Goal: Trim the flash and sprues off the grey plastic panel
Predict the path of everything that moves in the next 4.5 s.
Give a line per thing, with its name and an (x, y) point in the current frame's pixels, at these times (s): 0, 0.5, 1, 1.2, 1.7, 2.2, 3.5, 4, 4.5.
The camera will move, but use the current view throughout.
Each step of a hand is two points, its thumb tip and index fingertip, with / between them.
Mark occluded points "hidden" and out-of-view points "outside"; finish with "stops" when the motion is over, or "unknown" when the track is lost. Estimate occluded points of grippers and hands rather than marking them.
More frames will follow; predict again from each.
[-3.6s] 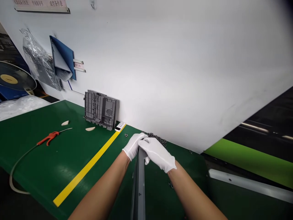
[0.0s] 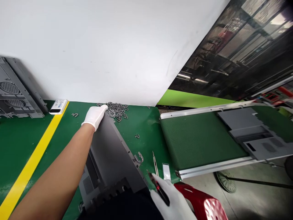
grey plastic panel: (111, 166) (112, 166) (117, 169) (118, 172) (107, 170) (58, 189) (63, 180) (63, 181) (66, 175)
red and black side cutters: (158, 188) (152, 177) (155, 184) (155, 183) (150, 171) (117, 176) (123, 162) (99, 144) (99, 143)
left hand: (108, 107)/(105, 113) (108, 110)/(107, 117) (115, 112)/(113, 119) (115, 114)/(114, 119) (110, 110)/(109, 118) (91, 130)/(91, 134) (92, 149)/(87, 146) (78, 140)/(74, 139) (80, 141)/(76, 141)
right hand: (153, 191)/(152, 176) (158, 191)/(152, 169) (162, 197)/(154, 174) (161, 194)/(154, 176) (146, 178)/(150, 172) (115, 174)/(116, 177) (122, 159)/(123, 169) (102, 145)/(104, 153) (98, 142)/(100, 150)

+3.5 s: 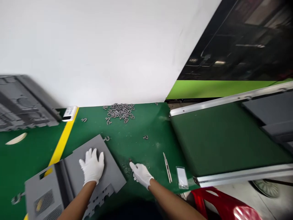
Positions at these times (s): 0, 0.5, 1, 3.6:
grey plastic panel: (76, 183) (77, 183) (79, 179) (92, 173)
red and black side cutters: (132, 165) (108, 147) (108, 145) (142, 173)
left hand: (100, 153)/(96, 149) (88, 144)/(85, 142) (89, 145)/(87, 144) (79, 174)/(57, 182)
right hand: (131, 162)/(133, 172) (110, 148)/(112, 156) (107, 145)/(109, 152) (140, 172)/(143, 179)

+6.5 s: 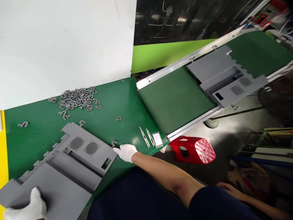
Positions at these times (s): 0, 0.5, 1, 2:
grey plastic panel: hidden (66, 180) (61, 173) (66, 171)
red and black side cutters: (117, 147) hidden hidden (86, 133)

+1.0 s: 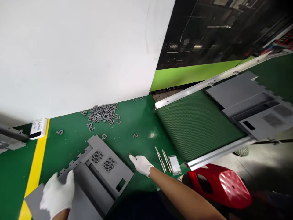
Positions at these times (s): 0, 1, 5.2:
grey plastic panel: (82, 183) (87, 182) (112, 204)
red and black side cutters: hidden (108, 145) (141, 168)
left hand: (77, 166)/(64, 165) (93, 139)/(94, 142) (91, 132)/(91, 130)
right hand: (131, 155)/(134, 166) (106, 144)/(112, 151) (161, 164)/(161, 172)

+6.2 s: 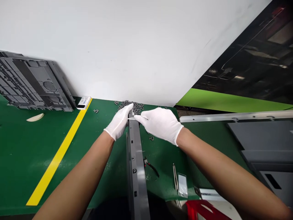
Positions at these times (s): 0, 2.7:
grey plastic panel: (137, 168) (138, 175)
right hand: (136, 116)/(146, 126) (138, 122)/(150, 127)

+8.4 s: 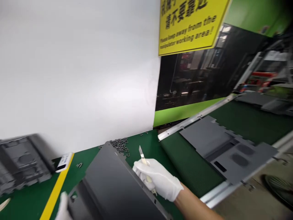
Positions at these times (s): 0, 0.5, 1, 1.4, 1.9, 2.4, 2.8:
grey plastic panel: (112, 189) (97, 215) (104, 207) (108, 208) (108, 211) (107, 208) (106, 207)
metal trimming knife: (145, 163) (108, 182) (111, 159) (113, 154) (110, 156) stops
right hand: (136, 164)/(138, 174) (95, 201)/(103, 198) (112, 157)/(119, 164) (112, 152)/(123, 156) (107, 155)/(118, 160) stops

